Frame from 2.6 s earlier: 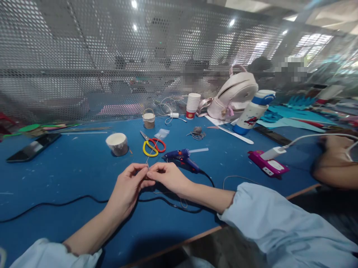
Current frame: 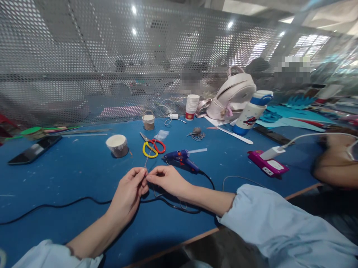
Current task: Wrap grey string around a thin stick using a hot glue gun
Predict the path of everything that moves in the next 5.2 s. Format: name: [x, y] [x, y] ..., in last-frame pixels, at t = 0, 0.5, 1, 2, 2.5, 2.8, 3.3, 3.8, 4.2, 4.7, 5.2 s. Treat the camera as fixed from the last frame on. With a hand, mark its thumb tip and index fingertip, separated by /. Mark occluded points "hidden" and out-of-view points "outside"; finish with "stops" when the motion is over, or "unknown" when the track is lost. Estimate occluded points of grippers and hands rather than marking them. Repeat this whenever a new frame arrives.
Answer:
blue hot glue gun: [181, 156] [181, 156] [181, 156] [181, 156] [182, 157] [178, 157] [174, 170] [174, 174] [174, 171] [174, 175] [174, 175]
thin stick: [149, 153] [145, 149] [148, 149] [163, 157] [149, 155] [149, 154] [152, 156] stops
left hand: [148, 167]/[146, 174] [146, 166]/[145, 171] [145, 167]/[142, 174] [155, 176]/[152, 182] [146, 170]/[142, 173] [146, 170]/[142, 174] [149, 171]/[145, 176] stops
right hand: [146, 178]/[147, 181] [147, 181]/[147, 185] [150, 174]/[149, 176] [162, 154]/[163, 158] [185, 165]/[193, 165] [173, 162]/[177, 165] [167, 176]/[174, 177] [167, 180]/[175, 180] [167, 179]/[174, 179] [167, 182]/[175, 181] [168, 182]/[175, 182]

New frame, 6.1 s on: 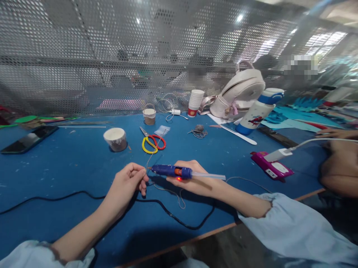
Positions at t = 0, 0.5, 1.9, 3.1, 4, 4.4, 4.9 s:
blue hot glue gun: [175, 171] [184, 154] stops
thin stick: [152, 151] [149, 148] [149, 148] [145, 147] [137, 145] [137, 145] [140, 145]
right hand: [168, 179]/[176, 180] [178, 158]/[183, 164] [149, 174]/[149, 175] stops

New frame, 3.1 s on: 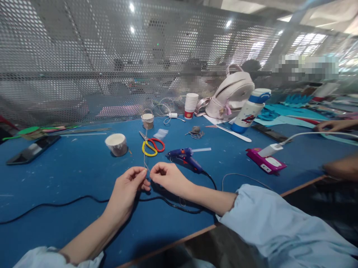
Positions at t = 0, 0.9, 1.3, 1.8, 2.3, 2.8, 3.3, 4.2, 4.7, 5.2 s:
thin stick: [145, 150] [138, 149] [138, 148] [140, 149] stops

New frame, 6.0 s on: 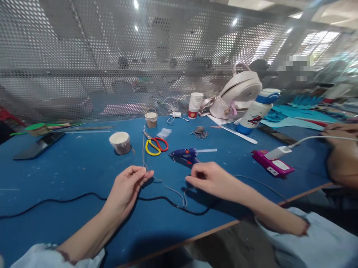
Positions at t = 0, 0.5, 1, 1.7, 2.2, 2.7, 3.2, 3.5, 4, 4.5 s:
blue hot glue gun: [187, 155] [183, 156] [179, 169] [179, 172] [180, 169] [179, 170] [179, 173] [178, 171] [179, 174] [178, 175]
thin stick: [144, 147] [150, 150] [155, 151] stops
left hand: [149, 168]/[145, 171] [153, 170]/[148, 174] [156, 172]/[152, 175] stops
right hand: [186, 177]/[196, 184] [179, 162]/[180, 165] [173, 178]/[180, 179] [172, 180]/[183, 181] [173, 177]/[182, 178] [172, 179]/[184, 179] [173, 182]/[185, 181] [173, 180]/[184, 180] [173, 181]/[184, 180] [173, 183]/[184, 182]

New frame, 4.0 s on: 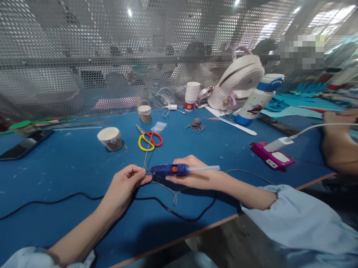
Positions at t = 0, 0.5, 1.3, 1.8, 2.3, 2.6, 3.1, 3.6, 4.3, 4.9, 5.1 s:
blue hot glue gun: [172, 170] [171, 171] [178, 151] stops
thin stick: [148, 148] [148, 148] [142, 145] [142, 144] [145, 144] [144, 143] [145, 143] [140, 144] stops
grey string: [175, 196] [175, 195] [173, 196] [172, 198] [172, 202] [174, 202] [173, 206] stops
right hand: [166, 178]/[178, 176] [165, 179]/[178, 178] [173, 155]/[174, 159] [184, 171]/[191, 174] [145, 179]/[146, 178] [147, 174]/[149, 174] [148, 175]/[151, 177] stops

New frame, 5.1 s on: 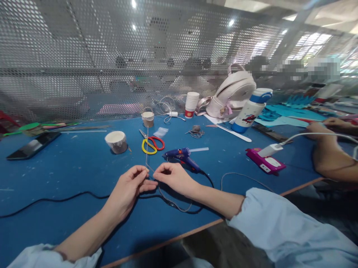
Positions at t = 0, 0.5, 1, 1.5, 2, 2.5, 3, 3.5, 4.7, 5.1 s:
thin stick: [147, 147] [144, 147] [136, 149] [137, 148] [145, 151] [142, 147] [138, 145] [141, 145] [144, 146] [145, 147]

